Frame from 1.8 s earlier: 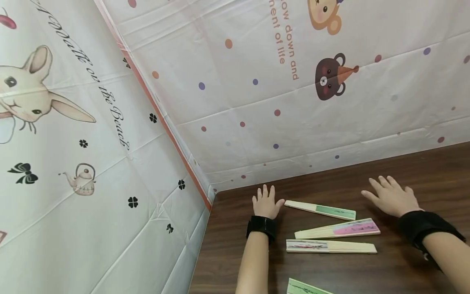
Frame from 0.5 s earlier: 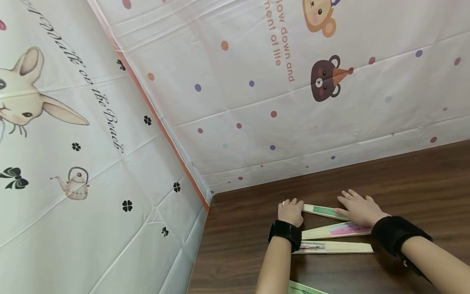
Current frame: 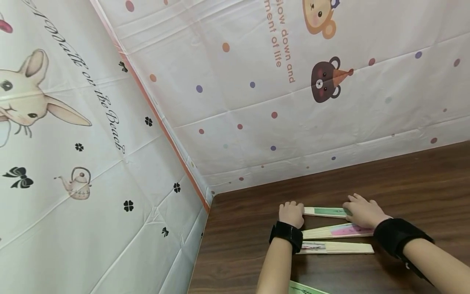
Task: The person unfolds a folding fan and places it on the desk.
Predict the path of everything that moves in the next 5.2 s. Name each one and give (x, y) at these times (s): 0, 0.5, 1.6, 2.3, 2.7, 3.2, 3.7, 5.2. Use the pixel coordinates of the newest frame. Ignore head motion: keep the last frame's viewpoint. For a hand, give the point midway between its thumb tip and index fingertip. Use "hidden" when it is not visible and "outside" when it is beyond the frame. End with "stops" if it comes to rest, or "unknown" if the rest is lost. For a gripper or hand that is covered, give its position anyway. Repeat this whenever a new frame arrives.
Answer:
green folding fan: (319, 212) (320, 214) (319, 212) (329, 205) (333, 204) (340, 208) (341, 216) (341, 216)
left hand: (305, 216) (305, 215) (303, 223) (316, 219) (324, 220) (335, 225) (341, 235) (340, 236)
right hand: (349, 217) (351, 218) (348, 207) (352, 190) (352, 197) (351, 207) (350, 211) (352, 212)

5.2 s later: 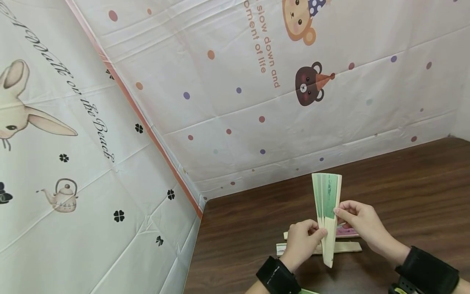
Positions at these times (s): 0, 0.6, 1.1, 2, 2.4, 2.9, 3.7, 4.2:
left hand: (328, 235) (328, 235) (325, 233) (322, 233) (322, 233) (321, 233) (319, 232) (316, 231)
right hand: (339, 210) (343, 213) (343, 213) (348, 216) (352, 218) stops

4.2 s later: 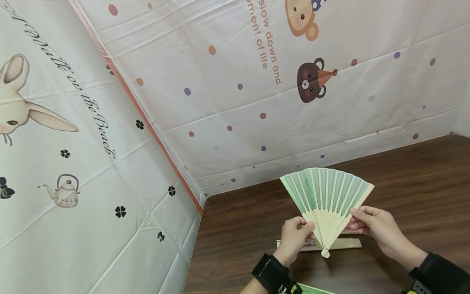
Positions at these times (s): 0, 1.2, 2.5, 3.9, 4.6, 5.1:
left hand: (317, 228) (313, 226) (311, 226) (309, 228) (308, 227) (305, 226)
right hand: (355, 215) (358, 217) (362, 218) (367, 219) stops

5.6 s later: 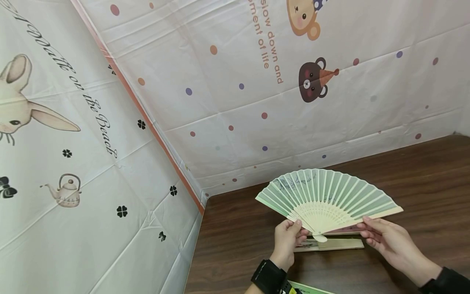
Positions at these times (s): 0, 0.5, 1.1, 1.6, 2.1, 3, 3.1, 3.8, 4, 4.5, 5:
green folding fan: (324, 201) (323, 201) (322, 200) (321, 199) (320, 200) (308, 198) (305, 198) (289, 197) (286, 197) stops
left hand: (304, 224) (303, 223) (301, 223) (298, 224) (297, 223) (288, 222) (286, 221) (273, 219) stops
right hand: (368, 221) (369, 222) (369, 223) (368, 224) (367, 226) (350, 219) (347, 217) (322, 210) (319, 208) (315, 206) (315, 205)

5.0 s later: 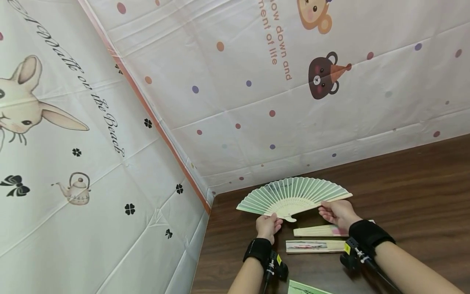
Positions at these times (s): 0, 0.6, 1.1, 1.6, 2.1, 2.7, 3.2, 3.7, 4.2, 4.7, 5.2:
pink and white folding fan: (333, 230) (333, 230) (333, 230) (333, 230) (333, 230) (335, 232) (338, 233) (342, 238) (350, 230) (351, 229) (348, 234)
left hand: (278, 217) (281, 218) (286, 215) (304, 215) (312, 223) (321, 230) (327, 236) (334, 241) (341, 238) (345, 241) (348, 245)
right hand: (324, 206) (325, 206) (328, 206) (329, 212) (337, 227) (357, 240) (374, 251) (386, 252) (375, 251) (361, 240) (356, 234)

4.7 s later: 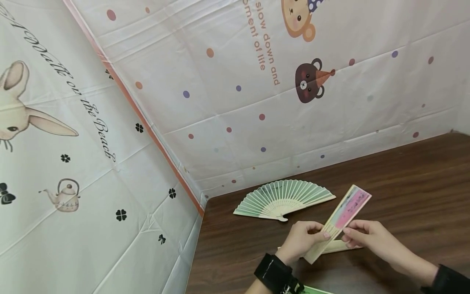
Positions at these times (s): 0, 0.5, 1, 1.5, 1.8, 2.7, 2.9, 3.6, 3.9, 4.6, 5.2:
left hand: (334, 237) (336, 240) (336, 242) (334, 239) (334, 239) (332, 237) (332, 236) (329, 236) (328, 235) (326, 234) (324, 233)
right hand: (348, 235) (343, 229) (344, 228) (344, 228) (346, 226) (350, 226) (351, 226) (353, 226) (355, 226) (358, 227) (360, 227)

